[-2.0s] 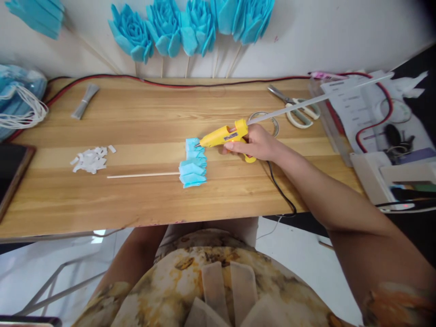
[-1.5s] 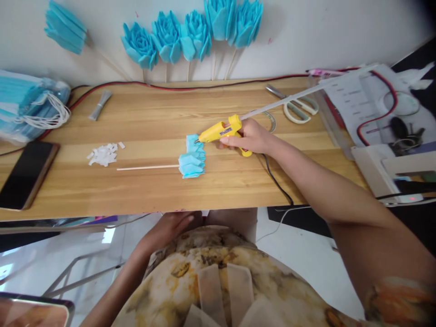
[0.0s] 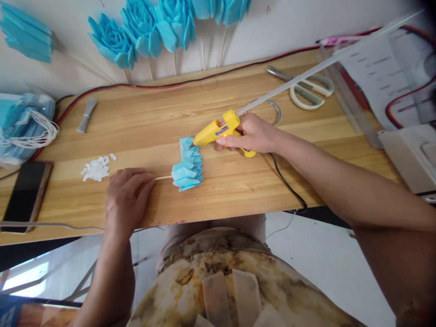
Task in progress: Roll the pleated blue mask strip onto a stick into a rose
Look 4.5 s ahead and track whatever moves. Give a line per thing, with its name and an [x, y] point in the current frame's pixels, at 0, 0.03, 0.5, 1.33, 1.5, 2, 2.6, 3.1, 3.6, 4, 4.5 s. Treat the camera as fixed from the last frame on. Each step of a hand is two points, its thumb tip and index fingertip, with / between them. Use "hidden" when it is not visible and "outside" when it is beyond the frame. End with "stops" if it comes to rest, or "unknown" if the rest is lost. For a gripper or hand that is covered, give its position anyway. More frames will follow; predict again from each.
yellow hot glue gun: [220, 130] [219, 130] [220, 129] [220, 129] [225, 119] [224, 122] [222, 124] [223, 120] [225, 121] [221, 127] [225, 120]
left hand: [151, 177]/[154, 180] [151, 177]/[154, 180] [147, 176]/[149, 181] [154, 169]/[160, 174] [153, 170]/[160, 173] [151, 173]/[158, 174] stops
right hand: [215, 142]/[220, 146] [215, 142]/[220, 146] [215, 141]/[220, 148] [215, 140]/[221, 147] [217, 131]/[221, 138] [217, 135]/[219, 139] [217, 137]/[221, 143] [217, 133]/[220, 140] [218, 135]/[220, 141] [217, 140]/[223, 145] [219, 134]/[224, 140]

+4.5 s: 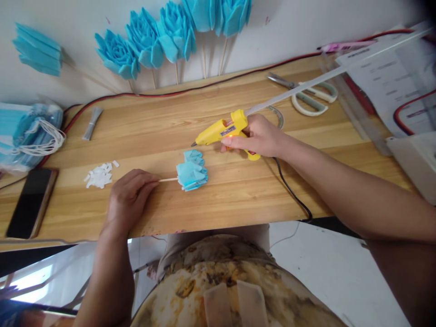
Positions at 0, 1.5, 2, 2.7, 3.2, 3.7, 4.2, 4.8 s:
yellow hot glue gun: [225, 128] [223, 135] [225, 129] [223, 141] [228, 132] [226, 138] [230, 134] [226, 139]
blue mask rose on a wooden stick: [191, 175] [193, 177] [193, 185] stops
right hand: [219, 142]/[225, 148] [220, 148]/[223, 154] [219, 143]/[224, 148] [222, 153]/[225, 157] [224, 148]/[225, 151] [224, 152]/[228, 156] [226, 149]/[229, 152] [226, 153]/[227, 158]

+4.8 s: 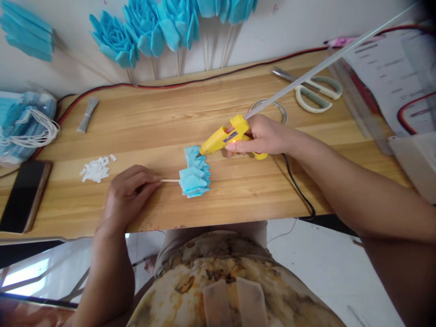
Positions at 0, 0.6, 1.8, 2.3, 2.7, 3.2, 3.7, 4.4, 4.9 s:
yellow hot glue gun: [228, 134] [227, 134] [226, 135] [227, 130] [228, 128] [228, 128] [231, 122] [227, 126] [223, 131]
right hand: [227, 148]/[228, 154] [226, 148]/[228, 153] [226, 149]/[226, 153] [223, 146]/[226, 150] [222, 144]/[226, 149] [224, 147]/[224, 150] [227, 134]/[226, 143] [223, 139]/[227, 148] [217, 144]/[222, 150]

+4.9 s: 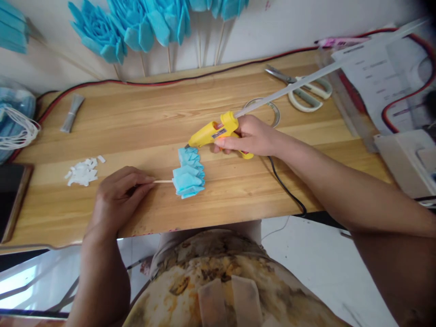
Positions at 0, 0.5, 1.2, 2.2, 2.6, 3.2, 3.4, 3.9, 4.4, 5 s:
yellow hot glue gun: [217, 130] [219, 124] [218, 134] [218, 133] [222, 125] [219, 134] [219, 134] [218, 134] [223, 133] [218, 140]
right hand: [211, 144]/[216, 149] [212, 137]/[218, 144] [214, 146]/[218, 151] [214, 147]/[218, 150] [215, 141]/[220, 147] [215, 147]/[219, 153] [215, 147]/[219, 153] [215, 146]/[218, 152] [218, 148]/[222, 154] [214, 153]/[220, 160]

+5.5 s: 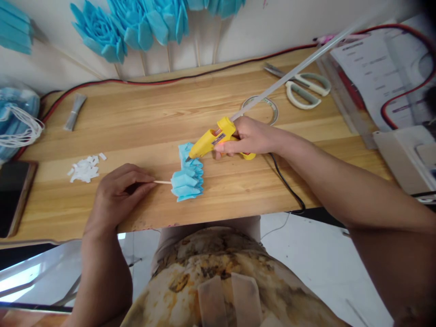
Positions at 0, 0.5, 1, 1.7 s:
yellow hot glue gun: [216, 137] [224, 132] [222, 135] [226, 126]
right hand: [213, 149]/[218, 156] [221, 147]/[225, 153] [220, 149]/[223, 155] [223, 140]/[226, 148]

